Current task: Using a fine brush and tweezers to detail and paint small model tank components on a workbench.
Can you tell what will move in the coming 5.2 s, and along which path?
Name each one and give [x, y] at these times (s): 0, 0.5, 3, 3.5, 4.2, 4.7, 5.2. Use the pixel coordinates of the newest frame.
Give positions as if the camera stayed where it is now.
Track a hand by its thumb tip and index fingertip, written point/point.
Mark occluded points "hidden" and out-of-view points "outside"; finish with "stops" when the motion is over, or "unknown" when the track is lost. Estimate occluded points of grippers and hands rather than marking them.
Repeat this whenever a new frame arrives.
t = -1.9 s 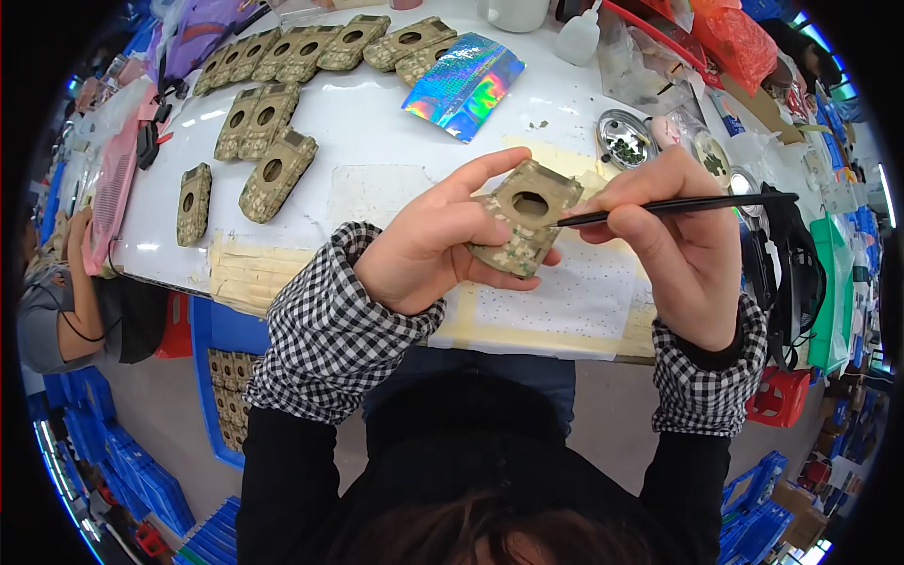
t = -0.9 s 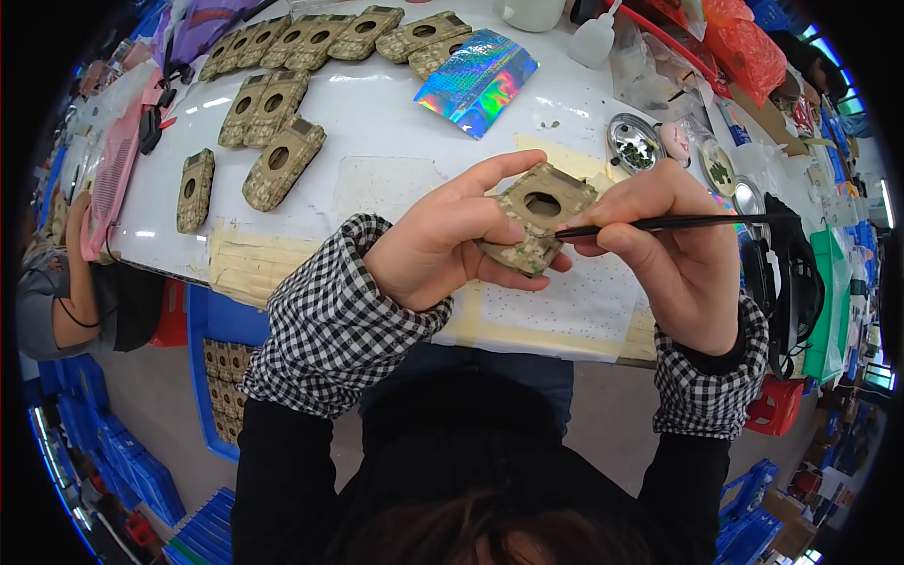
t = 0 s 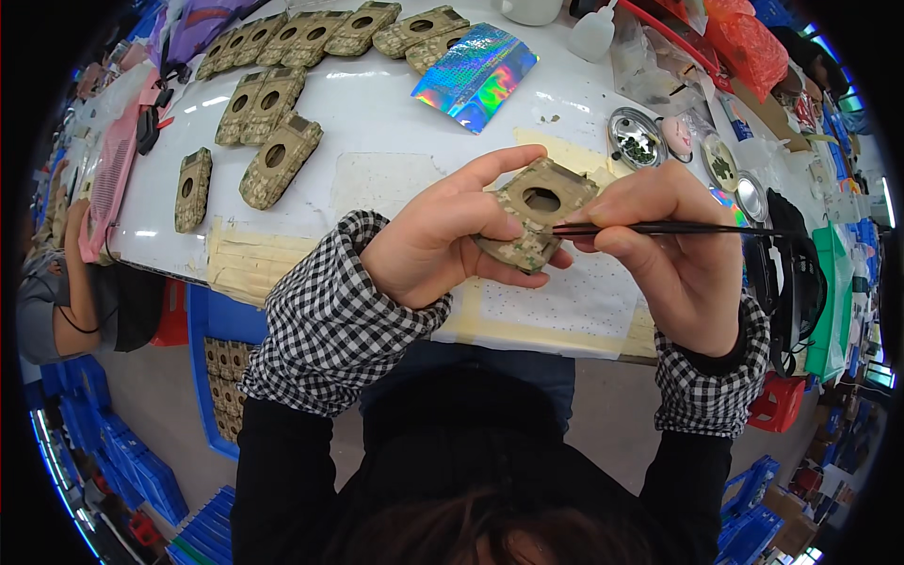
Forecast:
camouflage model tank hull: [536, 215] [535, 215] [517, 203] [525, 206] [534, 211] stops
black tweezers: [675, 227] [676, 227] hidden hidden [811, 361] [789, 324] [777, 323]

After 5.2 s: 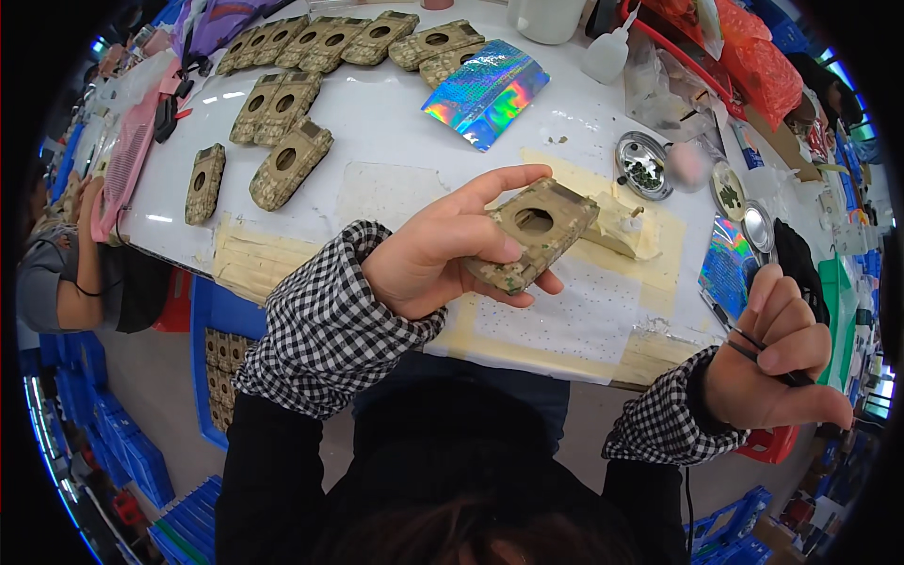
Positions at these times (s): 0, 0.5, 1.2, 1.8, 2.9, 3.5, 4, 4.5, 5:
camouflage model tank hull: [531, 234] [541, 229] [542, 230] [541, 230] [542, 231] [543, 232] [545, 229] [534, 226] [522, 211]
black tweezers: [770, 357] [677, 315] [669, 291] hidden [667, 295] [671, 291] [709, 296] [719, 301] [667, 253]
left hand: [510, 249]/[545, 178] [503, 184]/[553, 170] [500, 166]/[556, 166] [505, 170]/[554, 165] [504, 165]/[556, 166] [504, 163]/[557, 167] [519, 184]/[536, 145] [488, 153]/[530, 140] [475, 148]/[519, 141]
right hand: [838, 432]/[770, 371] [616, 326]/[632, 265] [618, 286]/[609, 260] unknown

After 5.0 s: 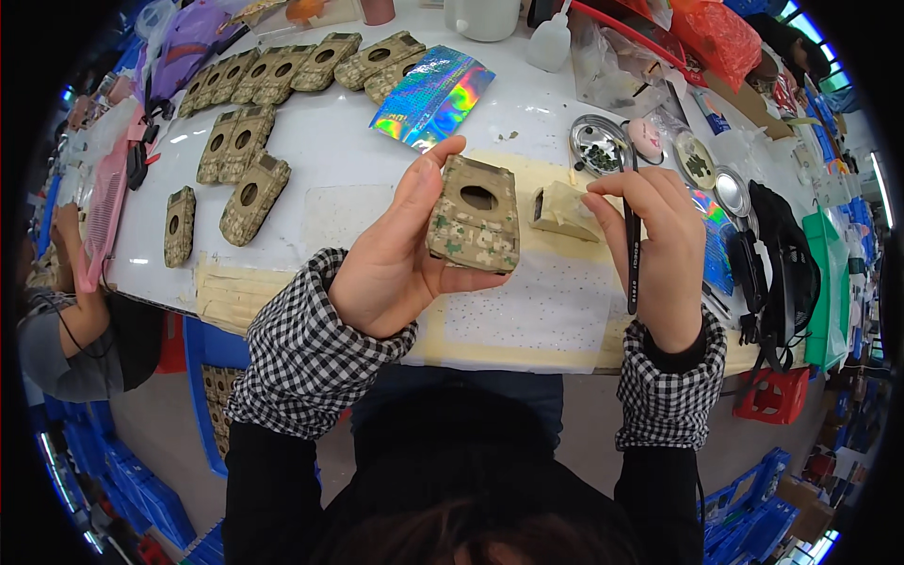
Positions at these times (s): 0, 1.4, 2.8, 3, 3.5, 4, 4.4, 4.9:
camouflage model tank hull: [475, 213] [482, 227] [314, 237] [191, 246] [158, 234] [156, 246] stops
black tweezers: [631, 233] hidden [678, 256] [688, 263] [690, 268] [691, 271] [692, 273] [679, 263]
camouflage model tank hull: [254, 199] [254, 199] [254, 199] [254, 199] [254, 199] [254, 196] [287, 185] [451, 160]
left hand: [418, 159]/[465, 144] [431, 160]/[482, 152] [293, 220]/[309, 181] [171, 244]/[194, 205] [147, 226]/[145, 226] [248, 199]/[221, 189] [303, 183]/[266, 128] [483, 109]/[490, 122]

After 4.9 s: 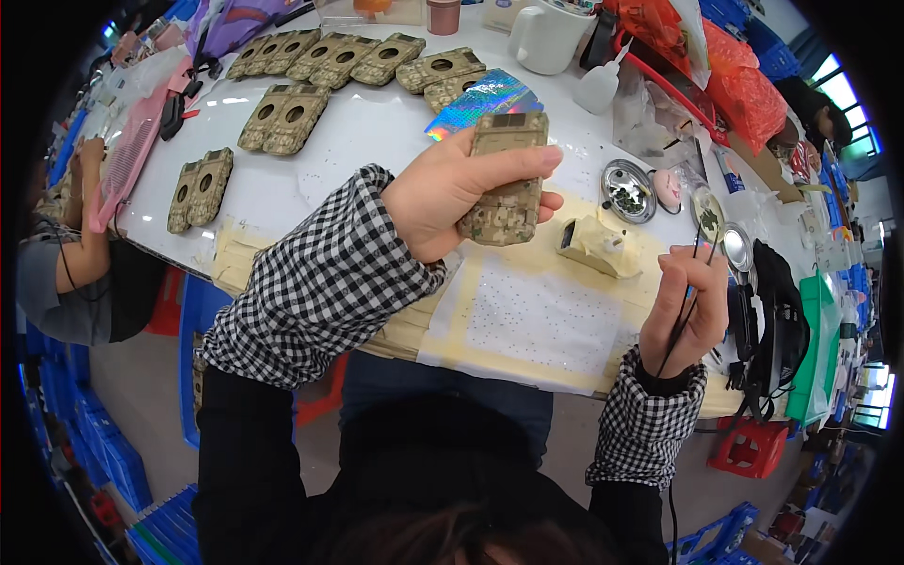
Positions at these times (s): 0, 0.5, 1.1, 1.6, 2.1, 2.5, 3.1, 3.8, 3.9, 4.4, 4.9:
camouflage model tank hull: [184, 196] [184, 196] [184, 196] [184, 196] [184, 186] hidden hidden hidden hidden [201, 224] [201, 224]
black tweezers: [686, 304] [670, 283] [660, 276] [692, 287] [696, 286] [699, 285] [701, 278] [704, 278] [707, 282] [705, 283] [717, 296]
camouflage model tank hull: [504, 178] [525, 190] [531, 206] [296, 193] [278, 198] [278, 198] [278, 198] [278, 198] [278, 198] [382, 195] [396, 200]
camouflage model tank hull: [210, 186] [210, 186] [210, 186] [210, 186] [210, 186] [216, 181] [219, 198] [238, 192] [240, 187] [263, 185] [278, 194]
left hand: [545, 139]/[542, 151] [495, 144]/[533, 151] [507, 160]/[533, 165] [286, 181]/[273, 157] [185, 176]/[183, 177] [220, 177]/[212, 167] [208, 245]/[210, 196] [241, 234]/[229, 195] [243, 229]/[230, 191] [354, 249]/[367, 197] [298, 199]/[265, 156]
right hand: [669, 260]/[668, 263] [644, 242]/[654, 220] [632, 231]/[643, 221] [681, 233]/[674, 231] [685, 231]/[678, 226] [687, 230]/[681, 225] [690, 227]/[684, 222] [690, 227]/[684, 222] [693, 230]/[687, 225] [696, 228]/[689, 227] [708, 248]/[701, 246]

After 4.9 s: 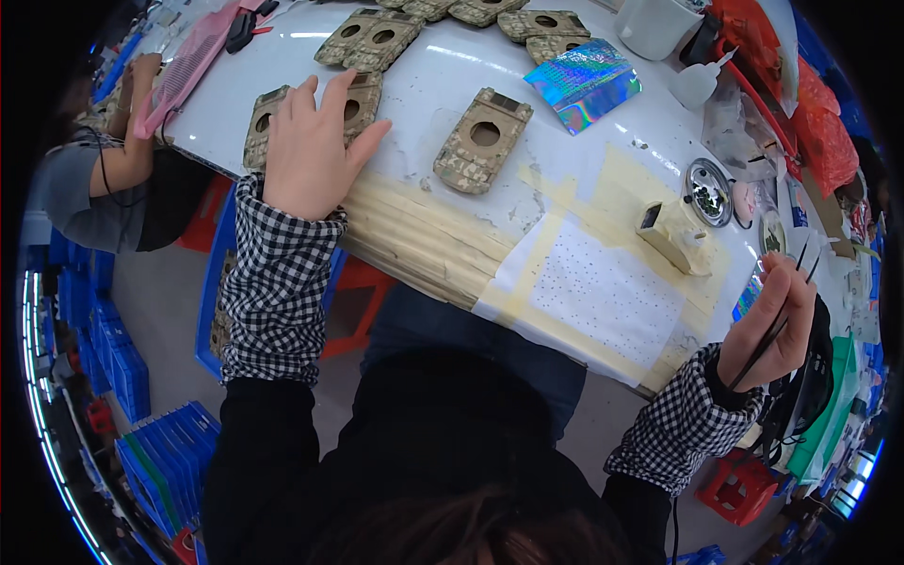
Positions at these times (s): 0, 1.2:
camouflage model tank hull: [266, 126] [286, 102]
camouflage model tank hull: [355, 109] [326, 102]
left hand: [373, 120]/[346, 70] [334, 125]/[322, 99]

